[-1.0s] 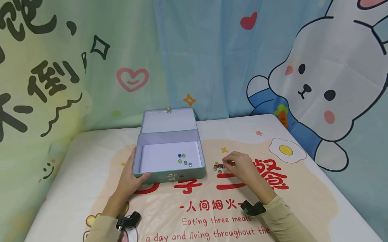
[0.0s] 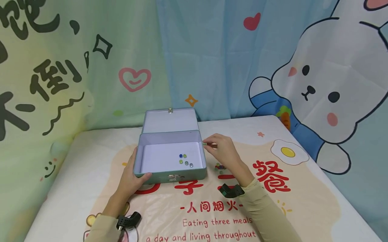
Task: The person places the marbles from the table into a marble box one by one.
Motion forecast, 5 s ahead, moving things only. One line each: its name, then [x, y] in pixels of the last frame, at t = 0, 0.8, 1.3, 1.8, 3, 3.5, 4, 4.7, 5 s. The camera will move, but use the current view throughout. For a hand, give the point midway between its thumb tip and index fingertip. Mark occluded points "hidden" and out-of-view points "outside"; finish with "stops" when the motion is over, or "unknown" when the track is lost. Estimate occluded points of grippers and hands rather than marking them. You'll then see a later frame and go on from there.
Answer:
green glass marble: [205, 144] [192, 136] [185, 143] [178, 153] [178, 159] [177, 161] hidden hidden hidden
right hand: [208, 144] [196, 136] [189, 143] [182, 153] [183, 159] [182, 160] [182, 162] stops

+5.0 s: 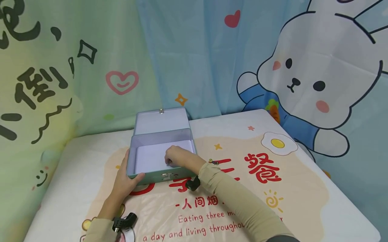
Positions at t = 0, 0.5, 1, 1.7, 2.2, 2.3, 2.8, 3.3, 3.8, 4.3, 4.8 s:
right hand: [174, 162] [173, 161] [171, 158] [169, 146] [171, 140] [173, 139] [186, 135] [201, 137] [209, 135] [218, 139] [219, 154]

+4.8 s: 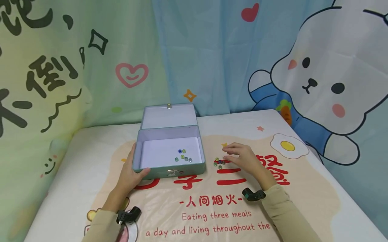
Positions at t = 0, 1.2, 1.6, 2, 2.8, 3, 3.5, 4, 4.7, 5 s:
clear glass marble: [222, 161] [222, 162] [225, 161] [224, 158] [220, 153] [219, 151] [217, 150] [217, 150] [212, 141] [209, 139]
right hand: [227, 153] [226, 162] [228, 160] [228, 157] [224, 153] [222, 152] [221, 151] [220, 150] [215, 140] [212, 139]

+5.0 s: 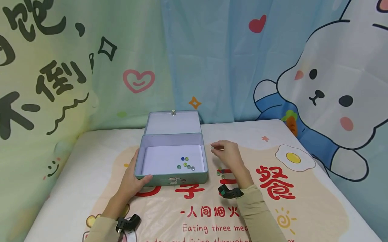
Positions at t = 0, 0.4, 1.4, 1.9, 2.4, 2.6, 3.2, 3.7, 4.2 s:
clear glass marble: [212, 147] [209, 147] [196, 150] [188, 153] [185, 154] [185, 156] [187, 160] stops
right hand: [216, 147] [213, 147] [200, 151] [193, 154] [191, 155] [190, 157] [193, 160] stops

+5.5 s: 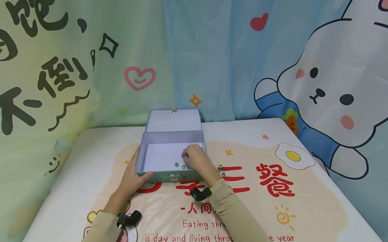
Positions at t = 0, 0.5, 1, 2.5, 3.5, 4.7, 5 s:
green glass marble: [223, 175] [223, 175] hidden [222, 175] [223, 173] [221, 166] [219, 161]
right hand: [188, 156] [184, 147] [207, 141] [226, 173] [226, 173] [224, 164] [222, 160]

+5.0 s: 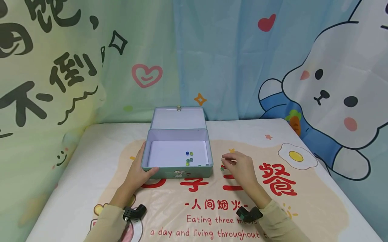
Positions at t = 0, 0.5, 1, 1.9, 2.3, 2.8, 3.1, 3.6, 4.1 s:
green glass marble: [223, 159] [214, 150] [204, 144] [195, 145] [193, 146] [192, 148] [192, 149] [192, 152] [191, 154]
right hand: [226, 158] [217, 150] [206, 144] [198, 145] [197, 146] [196, 148] [196, 150] [197, 154] [199, 155]

